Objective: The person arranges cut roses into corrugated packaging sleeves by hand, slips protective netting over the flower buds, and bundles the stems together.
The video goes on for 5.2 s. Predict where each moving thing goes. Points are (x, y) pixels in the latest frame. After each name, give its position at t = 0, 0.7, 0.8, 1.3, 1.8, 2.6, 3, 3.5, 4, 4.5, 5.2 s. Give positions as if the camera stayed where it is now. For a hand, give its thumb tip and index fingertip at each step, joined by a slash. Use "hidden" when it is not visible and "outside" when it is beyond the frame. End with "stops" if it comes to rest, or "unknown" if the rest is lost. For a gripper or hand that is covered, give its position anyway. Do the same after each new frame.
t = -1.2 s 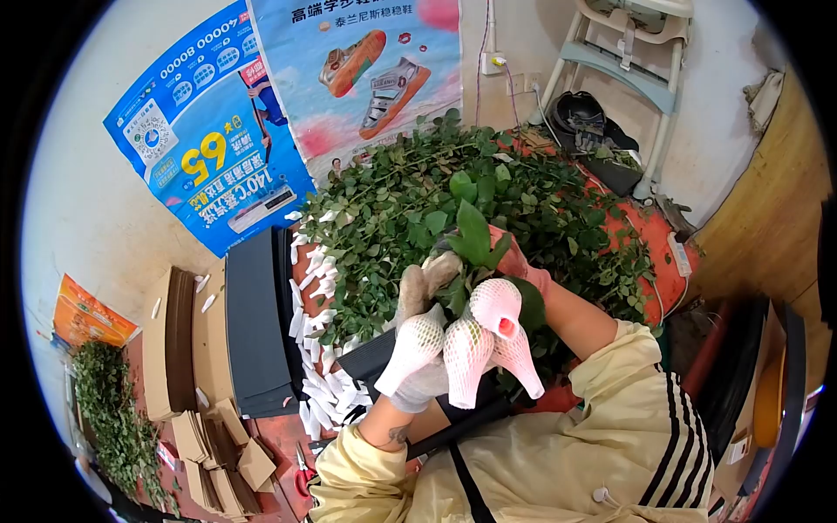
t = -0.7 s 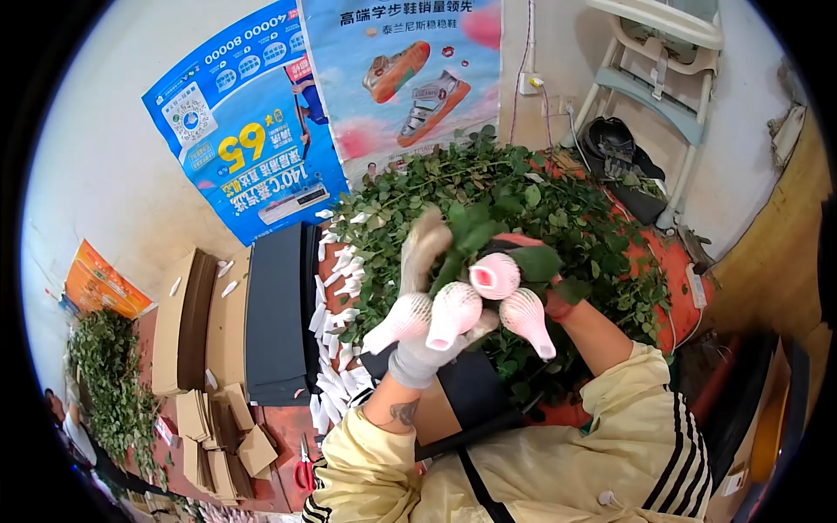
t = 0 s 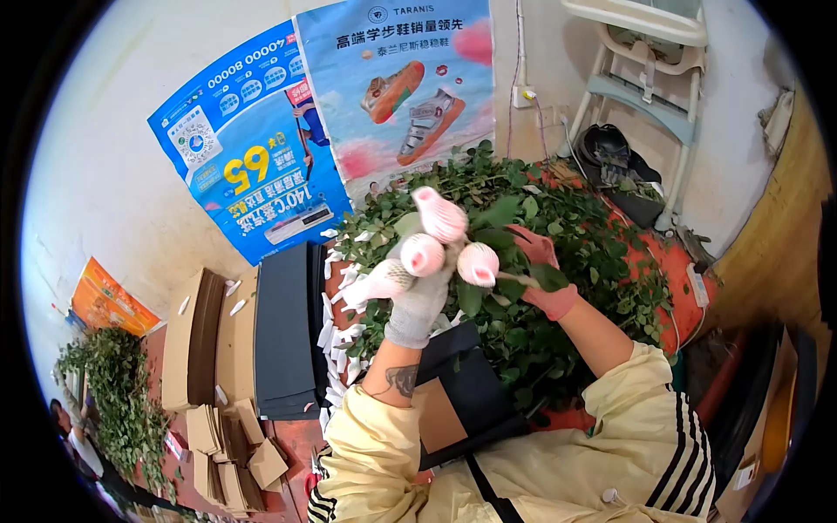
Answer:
bunch of roses with netted buds: (432, 251) (426, 242) (401, 237) (396, 221) (398, 225) (403, 217) (388, 215) (405, 202) (458, 228) (489, 209) (531, 176)
bunch of roses with netted buds: hidden hidden hidden (508, 284) (523, 270) (507, 268) (521, 257) (500, 276) (478, 300) (526, 267) (569, 271)
left hand: (428, 242)/(439, 219) (425, 216)/(445, 199) (416, 215)/(418, 197) (440, 212)/(432, 190) (443, 217)/(437, 200) (439, 204)/(440, 205) (427, 199)/(427, 193) (437, 207)/(435, 201) (480, 301)/(474, 288) (507, 280)/(512, 187) (563, 198)/(527, 156)
right hand: (495, 280)/(492, 237) (475, 265)/(481, 222) (492, 258)/(514, 218) (487, 293)/(491, 267) (529, 288)/(512, 244) (483, 278)/(493, 244) (487, 277)/(498, 245) (468, 271)/(478, 232) (451, 281)/(471, 219) (536, 240)/(496, 217) (579, 296)/(565, 228)

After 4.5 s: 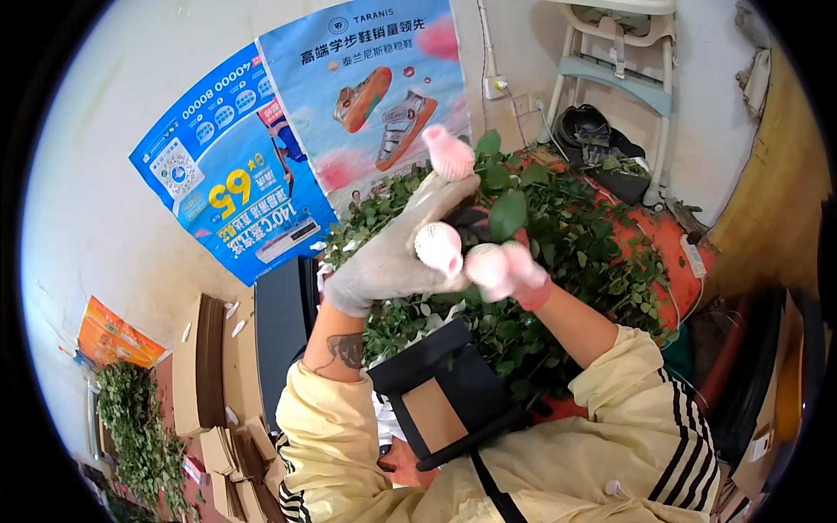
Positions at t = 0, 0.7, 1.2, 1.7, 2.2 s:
bunch of roses with netted buds: (451, 209) (486, 172) (371, 181) (317, 220) (352, 242)
bunch of roses with netted buds: (500, 261) (542, 262) (585, 232) (638, 177) (626, 147)
left hand: (471, 280)/(469, 186) (523, 190)/(480, 152) (328, 149)/(335, 150) (231, 208)/(238, 204) (266, 229)/(279, 227)
right hand: (506, 234)/(464, 215) (555, 286)/(535, 218) (597, 230)/(592, 222) (680, 170)/(668, 153) (665, 126)/(652, 112)

